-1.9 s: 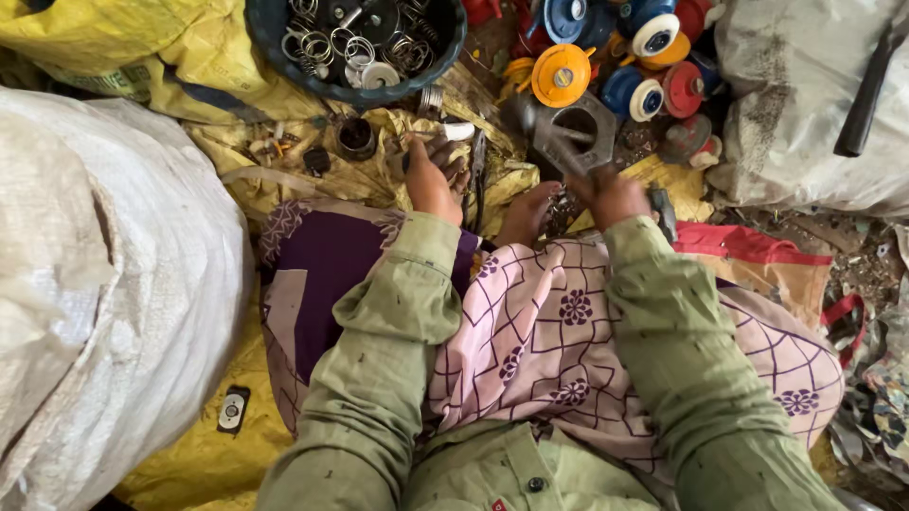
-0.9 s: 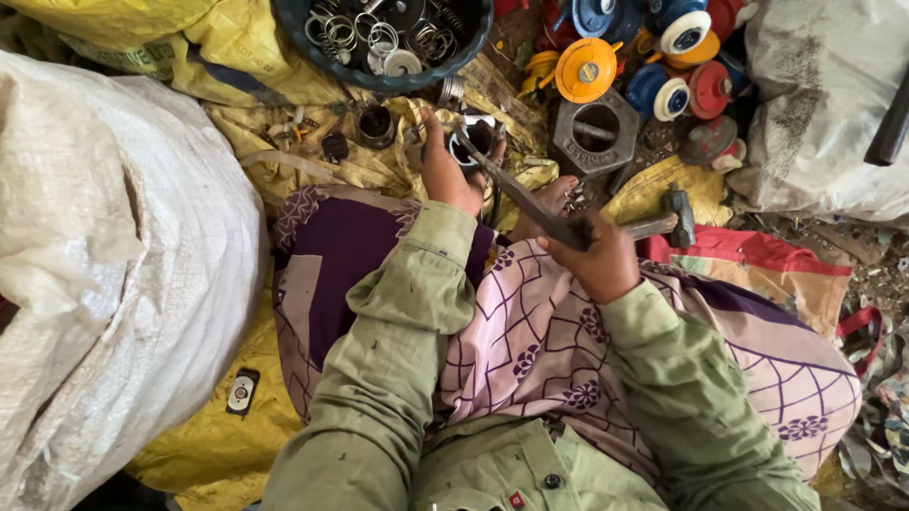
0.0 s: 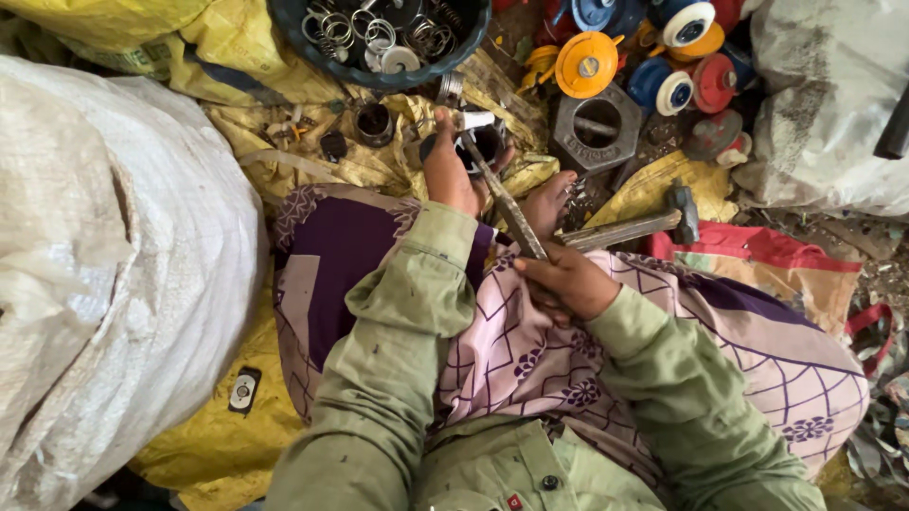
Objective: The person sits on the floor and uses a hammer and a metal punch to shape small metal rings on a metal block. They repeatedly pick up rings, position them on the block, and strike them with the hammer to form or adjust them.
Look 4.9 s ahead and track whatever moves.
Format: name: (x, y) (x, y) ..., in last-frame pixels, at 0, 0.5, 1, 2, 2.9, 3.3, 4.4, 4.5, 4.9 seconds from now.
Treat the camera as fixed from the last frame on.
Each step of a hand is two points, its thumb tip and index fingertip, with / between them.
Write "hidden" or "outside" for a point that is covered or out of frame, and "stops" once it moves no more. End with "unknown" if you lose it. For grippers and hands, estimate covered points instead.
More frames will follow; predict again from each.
long metal punch: (513, 216) (518, 214) (518, 229) (512, 226) (495, 215) (499, 210) (507, 204) (509, 206) (658, 106)
dark hollow metal cylinder: (480, 145) (484, 149) (484, 154) (482, 149) (493, 150) (486, 138) (491, 135) (494, 138) outside
left hand: (435, 111)/(476, 117) (425, 103)/(498, 129) (444, 104)/(506, 140) (424, 99)/(503, 124) (449, 96)/(506, 142) (423, 94)/(494, 115) (435, 105)/(482, 103) (442, 105)/(461, 92) (388, 108)/(458, 120)
right hand: (520, 262)/(526, 276) (522, 269)/(541, 258) (550, 246)/(535, 287) (529, 262)/(521, 282) (502, 262)/(502, 283) (513, 256)/(519, 281) (531, 253)/(539, 288) (533, 256)/(539, 287) (659, 176)/(633, 207)

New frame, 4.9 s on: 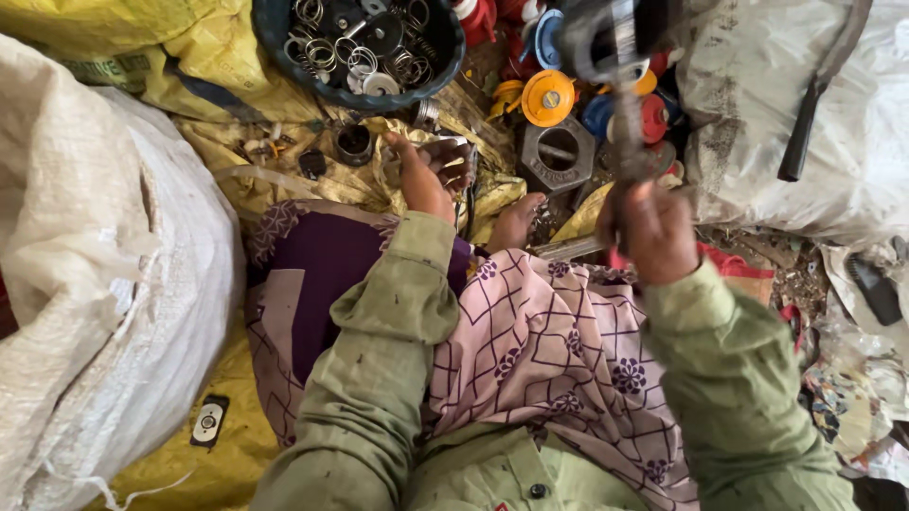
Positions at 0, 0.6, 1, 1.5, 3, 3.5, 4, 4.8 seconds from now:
long metal punch: (626, 135) (584, 136) (618, 172) (642, 187) (638, 181) (647, 183) (650, 187) (631, 200)
dark hollow metal cylinder: (608, 38) (500, 148) (500, 148) (499, 157) (568, 160) (612, 212) (626, 218) (626, 218)
small black ribbed piece: (313, 163) (313, 163) (313, 163) (313, 163) (313, 163) (313, 163) (313, 163) (352, 146)
left hand: (388, 137)/(451, 149) (410, 135)/(452, 148) (486, 155)/(480, 161) (501, 170)/(501, 126) (566, 192)/(546, 123) (605, 242)/(610, 177) (306, 162)/(282, 141) (378, 145)/(365, 141)
right hand: (632, 193)/(611, 221) (609, 165)/(612, 194) (643, 211)/(631, 250) (624, 214)/(616, 244) (626, 214)/(599, 229) (635, 217)/(620, 246) (647, 208)/(632, 253) (612, 220)/(608, 252)

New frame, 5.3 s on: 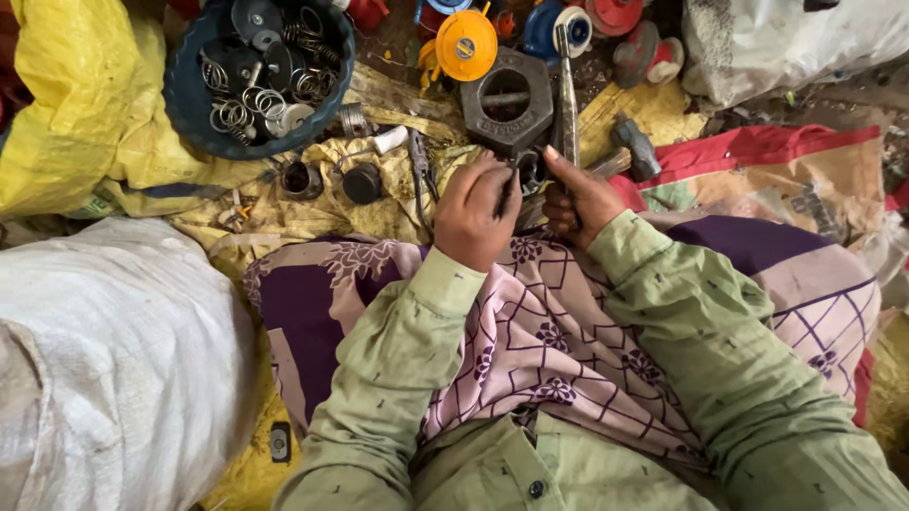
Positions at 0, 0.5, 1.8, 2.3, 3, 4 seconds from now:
long metal punch: (567, 111) (563, 118) (556, 123) (552, 122) (556, 127) (538, 131)
dark hollow metal cylinder: (530, 169) (530, 169) (521, 182) (518, 184) (336, 163) (262, 218)
left hand: (512, 180)/(504, 170) (514, 182)/(505, 179) (515, 206)/(515, 154) (521, 211)/(515, 154) (362, 176)/(318, 142) (269, 203)/(238, 198)
right hand: (555, 152)/(568, 188) (544, 158)/(558, 186) (539, 164)/(555, 188) (538, 161)/(553, 186) (563, 146)/(544, 185) (540, 186)/(546, 204)

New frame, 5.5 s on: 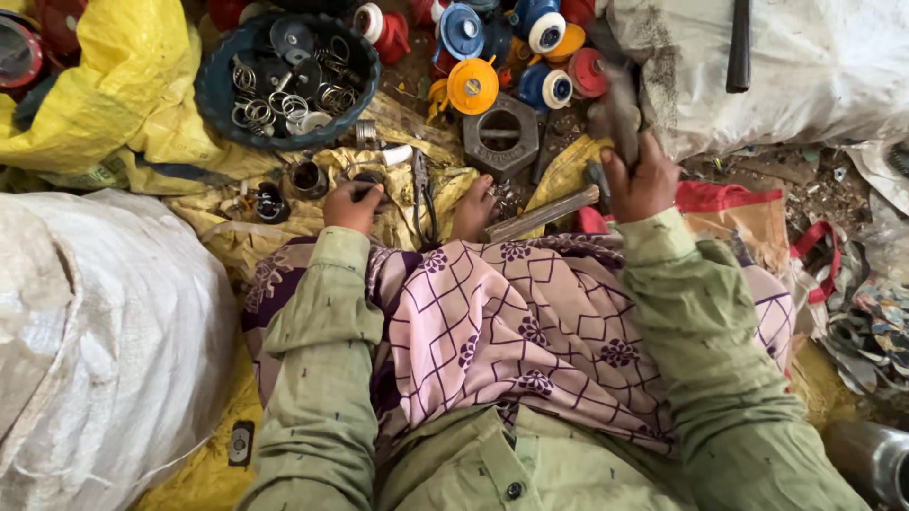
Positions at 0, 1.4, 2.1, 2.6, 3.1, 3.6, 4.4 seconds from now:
long metal punch: (621, 111) (451, 185) (455, 184) (432, 184) (435, 188) (433, 183) (427, 186)
left hand: (380, 186)/(374, 188) (448, 210)/(430, 210) (442, 210)/(431, 210) (431, 215)/(414, 215) (432, 228)/(423, 217) (448, 222)/(436, 220) (455, 193)/(439, 222)
right hand: (603, 156)/(622, 161) (569, 185)/(564, 193) (558, 181)/(600, 158) (556, 164)/(562, 147) (513, 162)/(514, 140) (473, 144)/(492, 136) (496, 146)/(507, 134)

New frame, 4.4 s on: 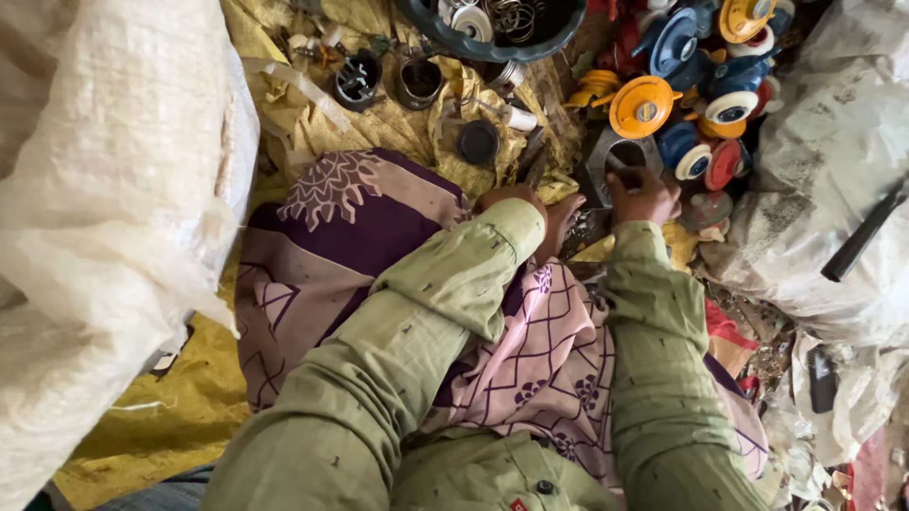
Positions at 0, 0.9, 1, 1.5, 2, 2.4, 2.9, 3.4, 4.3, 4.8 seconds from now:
silver grooved piston: (508, 75) (508, 75) (508, 75) (508, 75) (508, 75) (508, 75) (508, 75) (508, 75) (550, 83) (690, 171)
short dark metal pin: hidden (655, 205) (655, 205) (683, 207) (641, 205) hidden hidden hidden hidden hidden
left hand: (562, 207)/(514, 215) (571, 194)/(520, 201) (571, 193)/(519, 199) (583, 182)/(567, 206) (569, 186)/(547, 202) (558, 207)/(520, 195) (565, 213)/(530, 193) (566, 214)/(536, 193) (556, 220)/(532, 197) (531, 219)/(518, 192)
right hand: (609, 178)/(625, 175) (644, 215)/(721, 206) (647, 214)/(727, 207) (711, 216)/(703, 198) (661, 207)/(644, 206) (680, 87)/(681, 73) (530, 131)/(557, 99) (537, 106)/(531, 57) (552, 106)/(576, 59) (674, 199)/(730, 160)

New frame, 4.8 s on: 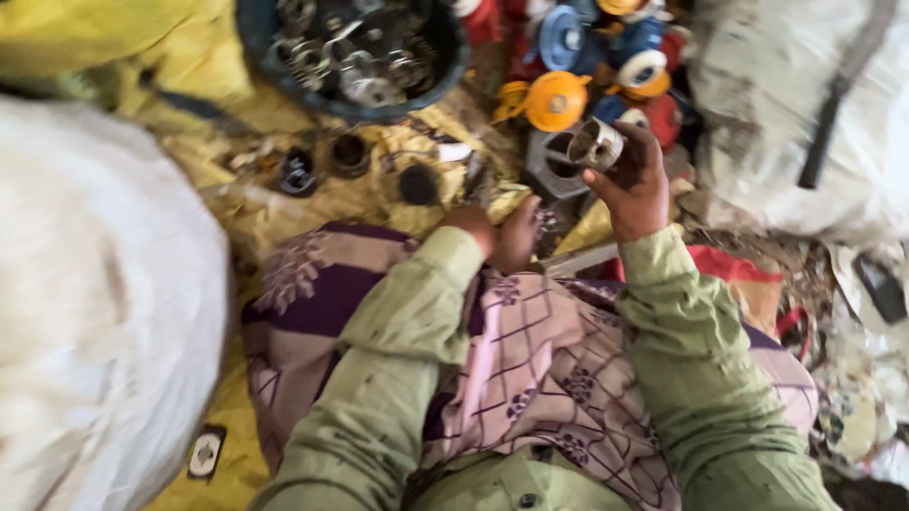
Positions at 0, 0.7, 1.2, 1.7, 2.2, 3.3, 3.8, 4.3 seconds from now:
long metal punch: hidden (486, 214) (487, 209) (495, 213) (524, 181) (504, 166) (508, 167) (501, 168)
silver grooved piston: (595, 145) outside outside outside outside (841, 190) (849, 188) (853, 186)
left hand: (491, 232)/(473, 212) (490, 263)/(469, 201) (482, 264)/(466, 204) (496, 258)/(495, 197) (507, 154)/(529, 169) (525, 173)/(501, 151) (531, 177)/(508, 152) (512, 187)/(509, 155)
right hand: (585, 177)/(618, 124) (711, 218)/(697, 167) (738, 197)/(686, 167) (732, 200)/(686, 173) (736, 203)/(687, 171) (634, 222)/(673, 178) (639, 221)/(676, 174) (641, 220)/(677, 171)

